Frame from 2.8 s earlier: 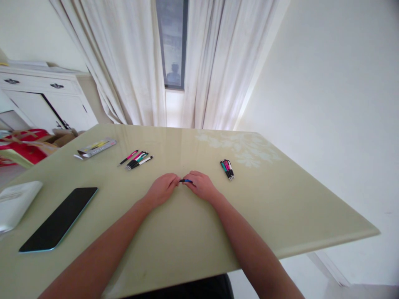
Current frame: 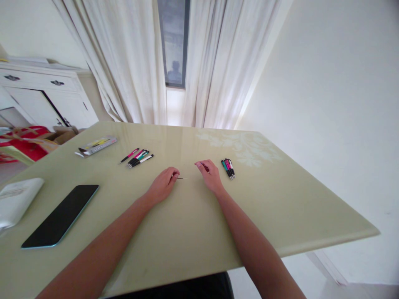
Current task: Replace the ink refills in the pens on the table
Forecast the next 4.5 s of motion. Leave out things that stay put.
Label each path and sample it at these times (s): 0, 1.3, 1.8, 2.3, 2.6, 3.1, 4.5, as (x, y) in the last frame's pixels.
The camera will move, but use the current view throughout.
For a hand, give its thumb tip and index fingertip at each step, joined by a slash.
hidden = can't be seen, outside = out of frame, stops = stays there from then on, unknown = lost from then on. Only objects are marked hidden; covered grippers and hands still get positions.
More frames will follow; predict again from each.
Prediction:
black pen grip section: (173, 175) (173, 178) (168, 173) (168, 172) (172, 175) (178, 181) (179, 184)
thin ink refill: (180, 178) (181, 178) (182, 172) (187, 170) (183, 172) (182, 172) (181, 176)
left hand: (177, 174)/(179, 176) (180, 178)/(181, 179) (175, 172)/(174, 174) (172, 171)/(173, 172) (178, 175)/(177, 174) (182, 180)/(183, 182) (185, 185)/(187, 186)
right hand: (198, 163)/(195, 165) (194, 170)/(196, 170) (193, 173)/(193, 174) (196, 175)/(197, 177) (186, 180)/(190, 182) (183, 181)/(181, 183) (189, 177)/(190, 177)

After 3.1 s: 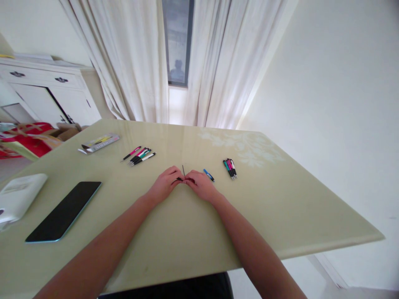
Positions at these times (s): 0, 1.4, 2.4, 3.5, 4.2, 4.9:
black pen grip section: (179, 180) (180, 183) (181, 174) (196, 173) (194, 172) (196, 175)
thin ink refill: (183, 171) (182, 175) (182, 175) (182, 174) (173, 169) (174, 168)
left hand: (183, 179)/(184, 181) (186, 184)/(188, 185) (183, 176)/(184, 174) (183, 178)/(184, 179) (177, 168)/(178, 167) (175, 164)/(170, 166)
right hand: (185, 180)/(182, 182) (190, 176)/(191, 176) (189, 173)/(189, 173) (203, 166)/(203, 169) (192, 171)/(190, 172) (189, 174)/(185, 173)

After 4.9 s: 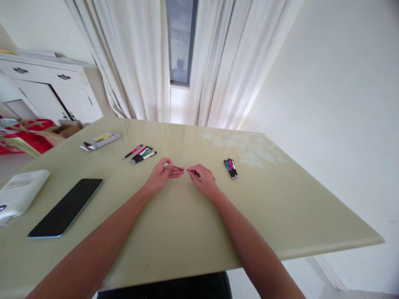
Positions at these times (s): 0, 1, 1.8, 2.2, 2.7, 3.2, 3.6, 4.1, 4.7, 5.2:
blue pen: hidden hidden (206, 171) hidden hidden hidden (208, 169) (199, 170) (193, 175) (192, 175)
black pen grip section: (196, 174) (196, 174) (196, 171) (196, 170) (191, 174) (188, 175) (184, 175) (177, 176) (173, 173) (178, 174)
thin ink refill: (176, 167) (177, 167) (176, 167) (174, 166) (175, 166) (178, 170) (179, 168) (185, 172) (183, 174) hidden
left hand: (176, 163)/(171, 165) (177, 165)/(172, 165) (177, 164)/(172, 165) (176, 163)/(170, 163) (176, 164)/(171, 163) (184, 172)/(182, 170) (184, 171)/(181, 160) (184, 174)/(188, 173) (184, 174)/(185, 172) (185, 175)/(184, 172)
right hand: (190, 173)/(186, 173) (190, 173)/(188, 172) (197, 171)/(202, 171) (197, 173)/(197, 172) (187, 176)/(187, 174) (184, 178)/(188, 175) (200, 167)/(202, 166) (194, 169)/(193, 168) (188, 176)/(187, 175) (189, 174)/(187, 176)

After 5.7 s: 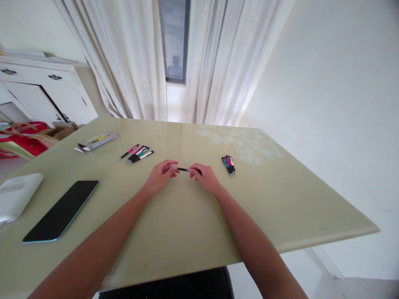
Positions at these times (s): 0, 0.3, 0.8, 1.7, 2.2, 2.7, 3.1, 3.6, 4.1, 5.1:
blue pen: (190, 170) (190, 171) (190, 171) (190, 170) (190, 170) (190, 171) (192, 169) (201, 160) (238, 159) (237, 164)
black pen grip section: (182, 169) (183, 170) (182, 170) (182, 169) (182, 170) (183, 170) (184, 170) (195, 167) (210, 168) (239, 170)
white pen: (147, 154) (147, 154) (147, 154) (147, 154) (147, 154) (147, 154) (147, 154) (147, 154) (145, 154) (186, 170)
black pen grip section: hidden hidden hidden hidden hidden hidden hidden hidden (138, 159) (180, 169)
left hand: (178, 167)/(178, 168) (178, 168)/(178, 167) (179, 168)/(178, 171) (177, 166)/(178, 172) (178, 168)/(179, 173) (179, 169)/(179, 172) (181, 172)/(181, 171) (178, 168)/(178, 167) (140, 162)/(139, 157) (177, 169)/(178, 170)
right hand: (190, 170)/(188, 174) (190, 170)/(190, 176) (189, 170)/(190, 176) (190, 169)/(190, 174) (190, 169)/(190, 174) (190, 168)/(191, 176) (191, 166)/(195, 162) (205, 155)/(201, 159) (238, 162)/(238, 158) (188, 172)/(188, 174)

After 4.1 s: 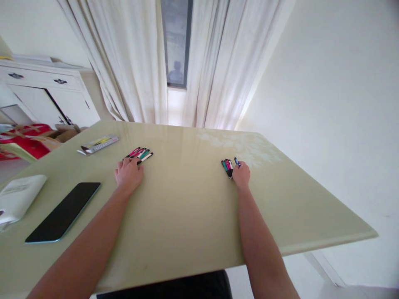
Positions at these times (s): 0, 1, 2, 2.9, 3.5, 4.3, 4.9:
black pen grip section: (210, 171) (238, 173) stops
white pen: (147, 157) (186, 173) (186, 174) (185, 176) (185, 176) (185, 176) (187, 173)
black pen grip section: (139, 162) (181, 172) stops
left hand: (141, 165)/(140, 159) (178, 172)/(179, 173) (180, 174)/(178, 177) (180, 175)/(178, 180) (180, 176)/(180, 179) (179, 175)/(179, 180) (178, 175)/(183, 175)
right hand: (237, 165)/(237, 162) (188, 175)/(188, 177) stops

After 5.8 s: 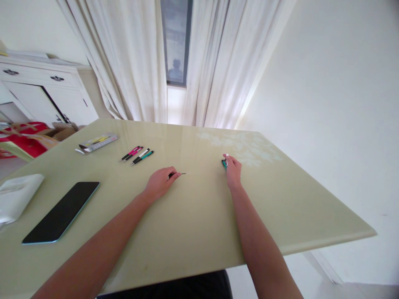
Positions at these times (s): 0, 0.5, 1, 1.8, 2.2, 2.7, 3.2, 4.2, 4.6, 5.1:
white pen: (226, 157) (207, 166) stops
black pen grip section: (171, 175) (171, 177) (171, 175) (173, 171) (179, 177) (176, 174) (176, 174) (197, 169) (201, 169) hidden
left hand: (180, 174)/(176, 178) (183, 177)/(173, 181) (181, 174)/(176, 179) (177, 172)/(178, 172) (183, 178)/(185, 178) (181, 174)/(181, 173) (181, 175)/(182, 174) (177, 172)/(178, 170) (183, 178)/(188, 175) (175, 173)/(176, 174)
right hand: (228, 155)/(223, 155) (205, 167)/(205, 167) (189, 176)/(189, 178) (186, 177)/(186, 176) (184, 179)/(181, 182) (192, 173)/(190, 173) (191, 173)/(189, 172) (199, 172)/(201, 173) (198, 168)/(197, 169) (193, 173)/(189, 172)

